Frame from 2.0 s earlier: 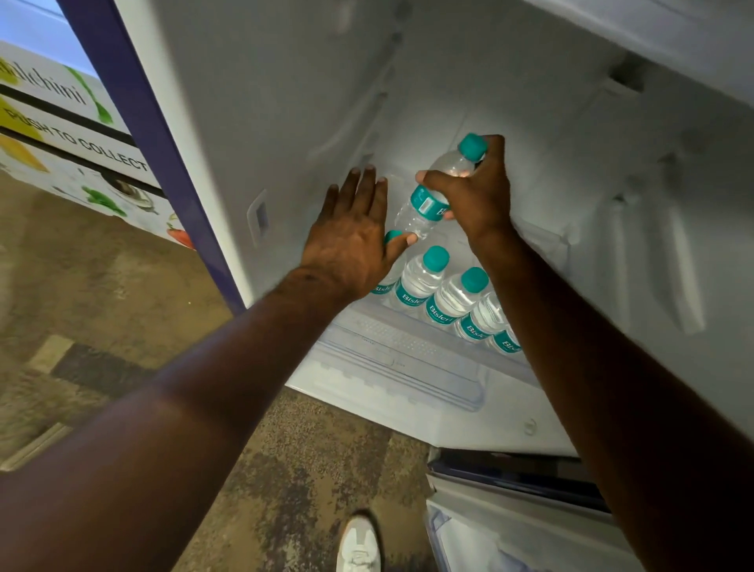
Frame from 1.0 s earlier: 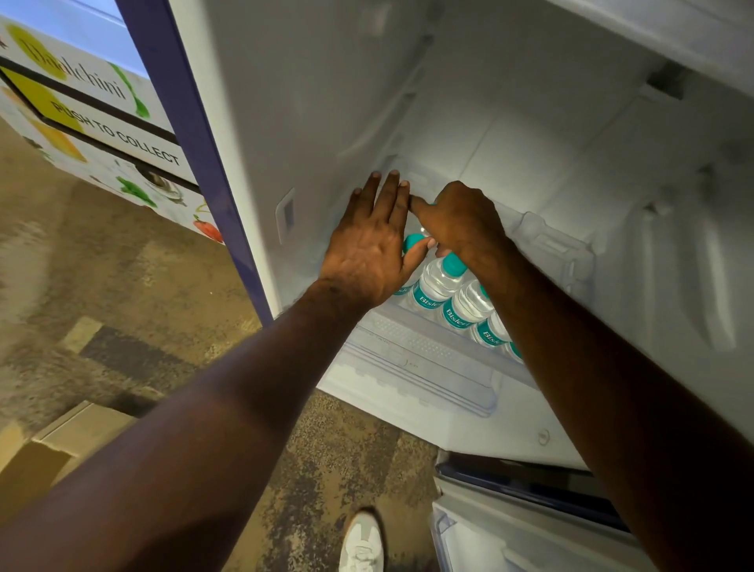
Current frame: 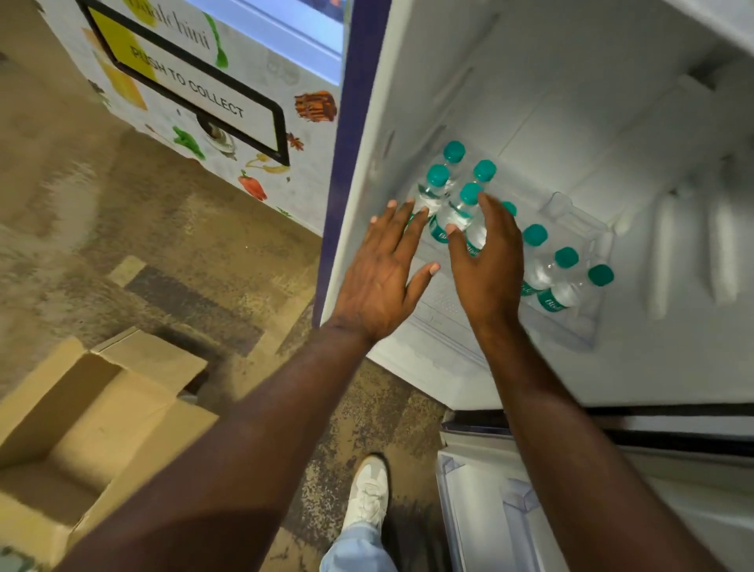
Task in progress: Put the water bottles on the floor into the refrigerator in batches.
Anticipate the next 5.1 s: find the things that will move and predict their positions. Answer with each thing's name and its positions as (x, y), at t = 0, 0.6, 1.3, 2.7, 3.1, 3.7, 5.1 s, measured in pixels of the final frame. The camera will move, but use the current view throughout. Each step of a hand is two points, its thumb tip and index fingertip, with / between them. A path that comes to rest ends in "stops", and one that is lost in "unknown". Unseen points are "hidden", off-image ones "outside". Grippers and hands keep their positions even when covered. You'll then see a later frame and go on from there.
clear water bottle with teal cap: hidden outside outside outside outside outside (239, 382)
clear water bottle with teal cap: hidden outside outside outside outside outside (135, 404)
left hand: (436, 261)/(418, 210) (267, 392)/(251, 349) (110, 481)/(80, 456) outside outside outside (88, 336)/(98, 350)
right hand: (453, 225)/(485, 196) (296, 376)/(324, 330) (147, 469)/(156, 417) outside outside outside (248, 317)/(245, 326)

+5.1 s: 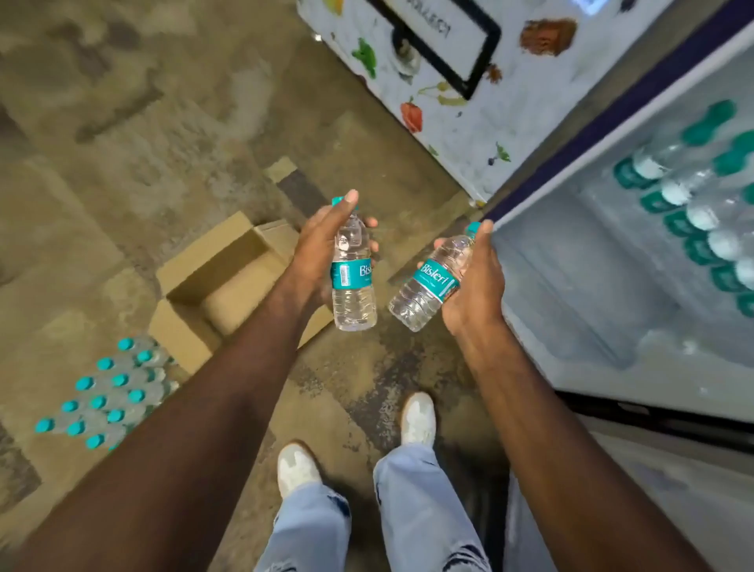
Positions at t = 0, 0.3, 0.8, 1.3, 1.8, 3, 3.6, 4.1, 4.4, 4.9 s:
clear water bottle with teal cap: (434, 281) (517, 277) outside outside outside hidden outside stops
clear water bottle with teal cap: (352, 269) (452, 256) (620, 209) (709, 178) (727, 174) outside outside outside stops
left hand: (358, 197)/(355, 212) (487, 189)/(471, 201) (690, 139)/(684, 157) outside outside outside outside outside outside outside
right hand: (479, 222)/(459, 232) (566, 217)/(558, 230) outside outside outside outside outside outside outside outside

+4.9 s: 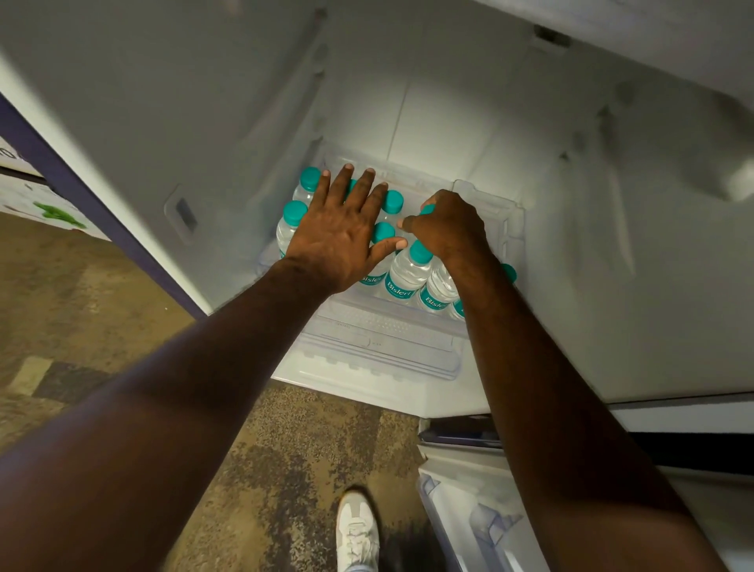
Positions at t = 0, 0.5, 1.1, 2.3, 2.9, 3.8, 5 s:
clear water bottle with teal cap: (423, 219) (419, 231) (411, 253) hidden hidden hidden hidden
left hand: (403, 239)/(383, 179) (376, 251)/(350, 188) (290, 351)/(254, 294) outside outside outside outside
right hand: (401, 211)/(427, 207) (391, 197)/(430, 161) (315, 312)/(369, 252) outside outside outside outside

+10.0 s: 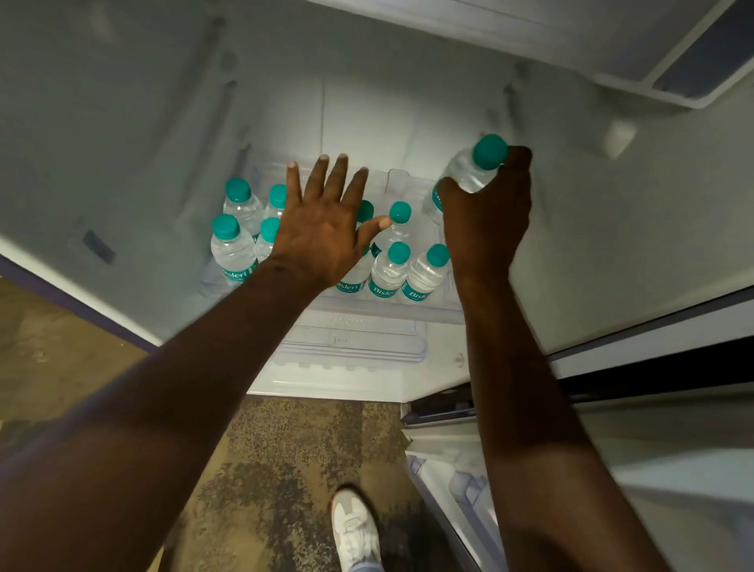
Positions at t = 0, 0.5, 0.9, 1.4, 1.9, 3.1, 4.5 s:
clear water bottle with teal cap: (464, 178) (430, 216) (429, 229) (430, 229) hidden (394, 286) hidden
left hand: (387, 216)/(361, 166) (377, 234)/(364, 183) (377, 233)/(366, 183) (378, 233)/(366, 188) (350, 225)/(326, 173) (170, 494)/(122, 446) outside
right hand: (451, 170)/(491, 158) (416, 211)/(452, 194) (410, 229)/(445, 214) (403, 220)/(434, 207) (347, 220)/(385, 165) (210, 475)/(242, 401) outside

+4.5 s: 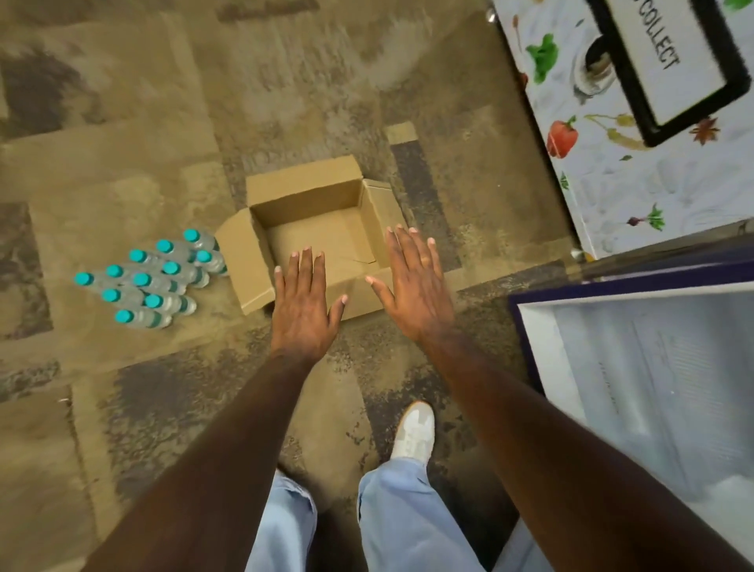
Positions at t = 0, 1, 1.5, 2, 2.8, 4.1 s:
clear water bottle with teal cap: (187, 274) (187, 274) (181, 276) (176, 286) (202, 270) (453, 303)
clear water bottle with teal cap: (171, 304) (171, 304) (166, 305) (173, 308) (173, 305) (398, 272)
left hand: (342, 292)/(316, 257) (168, 310)/(143, 300) (164, 302)/(148, 295) (167, 304)/(158, 300) (139, 291)/(145, 286) (432, 219)/(418, 226)
right hand: (370, 274)/(394, 230) (188, 295)/(179, 267) (178, 281)/(167, 263) (175, 292)/(162, 277) (193, 274)/(196, 259) (485, 231)/(459, 256)

